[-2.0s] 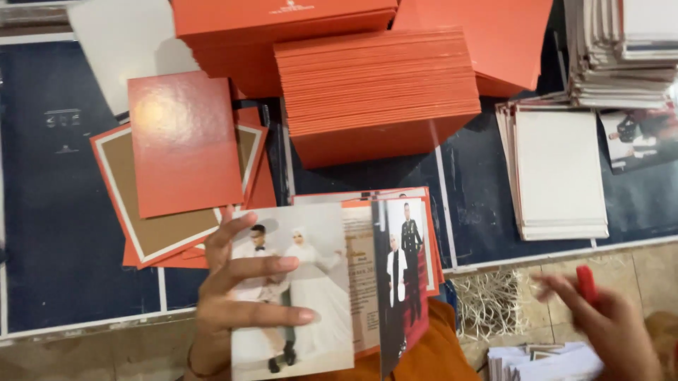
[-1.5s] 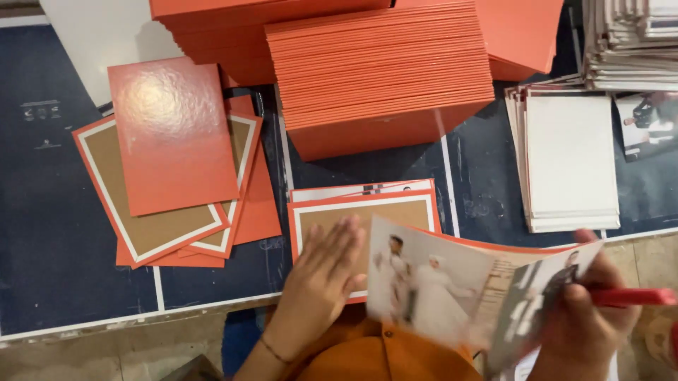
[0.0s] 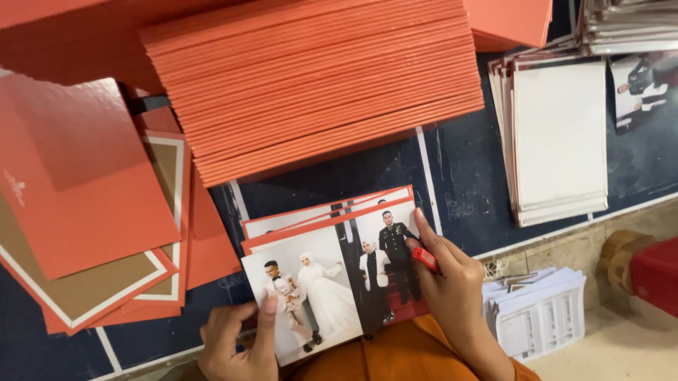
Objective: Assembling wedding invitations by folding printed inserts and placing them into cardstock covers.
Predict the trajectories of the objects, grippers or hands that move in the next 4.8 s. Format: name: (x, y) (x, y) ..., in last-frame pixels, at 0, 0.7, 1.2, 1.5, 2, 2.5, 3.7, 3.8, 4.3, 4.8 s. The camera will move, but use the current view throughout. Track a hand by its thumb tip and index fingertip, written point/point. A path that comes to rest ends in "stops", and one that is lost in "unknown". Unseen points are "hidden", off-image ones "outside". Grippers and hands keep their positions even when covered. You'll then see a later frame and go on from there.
folded wedding photo insert (first): (337, 280) (344, 296) (335, 278) (335, 275) (335, 274) (343, 274) (342, 276) (343, 276) (343, 274) (344, 270)
red utility knife: (424, 257) (438, 276) (425, 258) (424, 257) (424, 255) (428, 253) (422, 251) (423, 250) (420, 248) (461, 255)
left hand: (272, 297)/(266, 312) (278, 305)/(273, 322) (272, 293)/(268, 312) (274, 290)/(268, 308) (274, 287)/(269, 304) (272, 288)/(266, 306) (279, 286)/(268, 305) stops
right hand: (415, 245)/(418, 215) (424, 258)/(427, 230) (415, 244)/(418, 215) (415, 242)/(417, 214) (414, 239)/(416, 213) (414, 238)/(417, 213) (414, 239)/(414, 212) (414, 240)/(415, 212) (415, 239)/(415, 209) (425, 246)/(426, 215)

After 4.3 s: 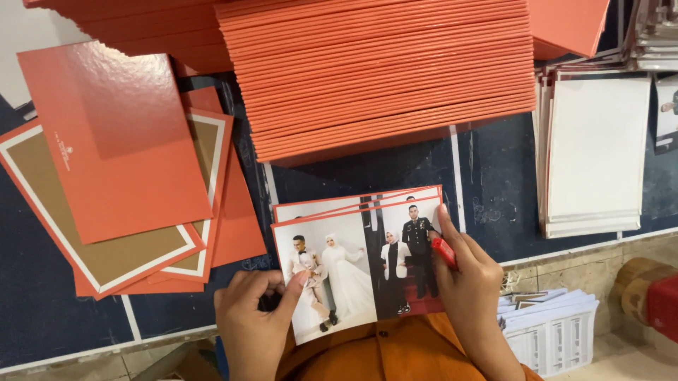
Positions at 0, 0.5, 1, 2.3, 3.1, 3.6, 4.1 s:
folded wedding photo insert (first): (364, 269) (369, 273) (370, 277) (362, 286) (354, 293) (361, 298) (361, 304)
red utility knife: (444, 251) (485, 261) (493, 277) hidden (353, 269) (389, 287) (425, 304)
left hand: (304, 277)/(287, 293) (305, 273)/(286, 290) (306, 274)/(286, 289) (302, 277)/(275, 295) (299, 288)/(275, 312) (313, 352)/(262, 329) (363, 339)/(318, 277)
right hand: (438, 241)/(442, 211) (448, 249)/(452, 218) (448, 278)/(454, 287) (457, 290)/(437, 274) (362, 265)/(335, 258) (317, 280)/(267, 271) (438, 307)/(435, 290)

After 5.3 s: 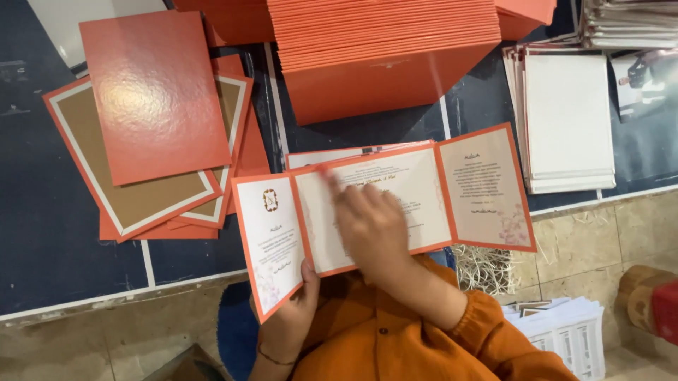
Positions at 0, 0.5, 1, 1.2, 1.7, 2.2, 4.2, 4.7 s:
folded wedding photo insert (first): (373, 210) (376, 203) (380, 207) (372, 212) (385, 211) (407, 208) hidden hidden
folded wedding photo insert (second): (569, 116) (569, 116) (569, 116) (569, 116) (569, 116) (569, 116) (478, 205) (496, 146)
orange cover with brown panel (first): (373, 212) (375, 206) (379, 209) (373, 212) (383, 211) (407, 208) hidden hidden
orange cover with brown panel (second): hidden hidden hidden hidden (403, 67) (416, 130) (384, 224) (384, 224)
red utility knife: (328, 178) (341, 262) (573, 226) (482, 206) (417, 231) (593, 170) (510, 359) (435, 359)
left hand: (307, 264)/(287, 249) (307, 261)/(287, 245) (325, 270)/(292, 245) (364, 276)/(341, 227) (358, 94)/(366, 58) (370, 138)/(380, 145) (498, 268)/(500, 251) (443, 278)/(441, 290)
right hand: (352, 190)/(333, 163) (353, 277)/(346, 260) (584, 222)/(561, 204) (485, 207)/(456, 195) (416, 239)/(408, 221) (568, 170)/(578, 166) (518, 299)/(514, 281) (453, 298)/(454, 279)

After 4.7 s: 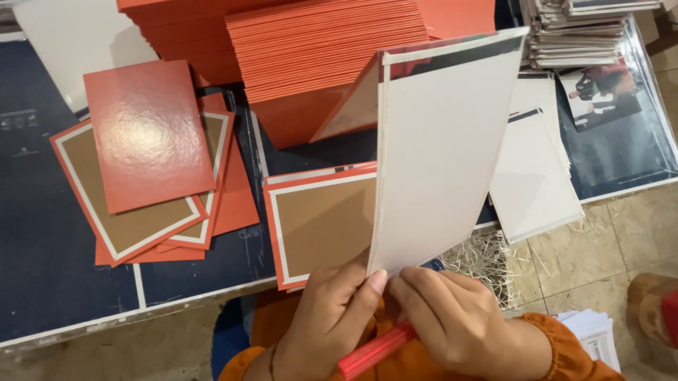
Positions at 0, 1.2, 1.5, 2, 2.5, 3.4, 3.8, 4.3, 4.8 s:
folded wedding photo insert (second): (440, 159) (402, 227) (291, 217) (77, 165) (307, 154) (347, 189) (403, 215) (299, 232) (330, 270)
red utility knife: (378, 350) (500, 237) (599, 237) (579, 223) (559, 267) hidden hidden (606, 284) (566, 230)
thin white tape backing strip: (380, 169) (400, 236) (488, 171) (480, 211) hidden hidden hidden hidden hidden
left hand: (380, 273)/(385, 287) (327, 253)/(345, 256) (207, 238)/(217, 235) outside (241, 235)/(242, 195) (264, 267)/(271, 215) (341, 294)/(354, 246) (245, 256)/(243, 232) (262, 306)/(299, 322)
right hand: (394, 293)/(396, 276) (452, 278)/(452, 276) (568, 217)/(565, 221) (545, 227)/(543, 235) (528, 274)/(522, 253) unknown

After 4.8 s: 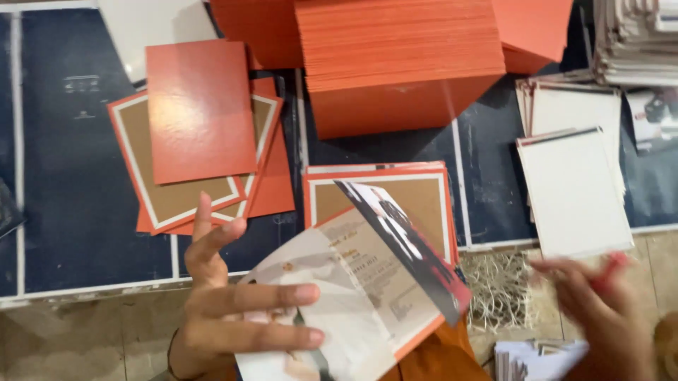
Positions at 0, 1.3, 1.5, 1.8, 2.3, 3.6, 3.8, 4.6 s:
folded wedding photo insert (second): (355, 291) (378, 254) (368, 242) (363, 237) (365, 235) (375, 224) (374, 226) (372, 230)
red utility knife: (609, 273) (490, 260) (460, 242) (447, 224) (447, 219) (451, 218) (453, 218) (445, 218)
left hand: (285, 327)/(319, 348) (316, 268)/(310, 275) (302, 262)/(293, 284) (301, 259)/(289, 289) (303, 258)/(286, 290) (311, 226)/(306, 248) (312, 225)/(306, 244) (315, 231)/(306, 251)
right hand: (563, 273)/(532, 269) (455, 238)/(478, 205) (443, 220)/(453, 192) (437, 210)/(441, 180) stops

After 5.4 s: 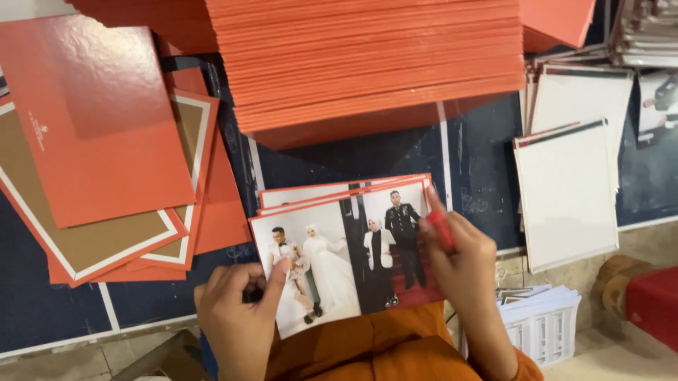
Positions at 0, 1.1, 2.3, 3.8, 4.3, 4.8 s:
red utility knife: (442, 231) (468, 249) (438, 252) (419, 277) (410, 261) (301, 250)
left hand: (287, 267)/(266, 289) (286, 264)/(266, 284) (271, 267)/(257, 285) (276, 263)/(264, 254) (290, 287)/(268, 250) (303, 309)/(267, 276)
right hand: (427, 228)/(431, 193) (435, 266)/(438, 276) (436, 272)/(437, 241) (447, 275)/(419, 263) (431, 261)/(404, 242) (325, 243)/(295, 234)

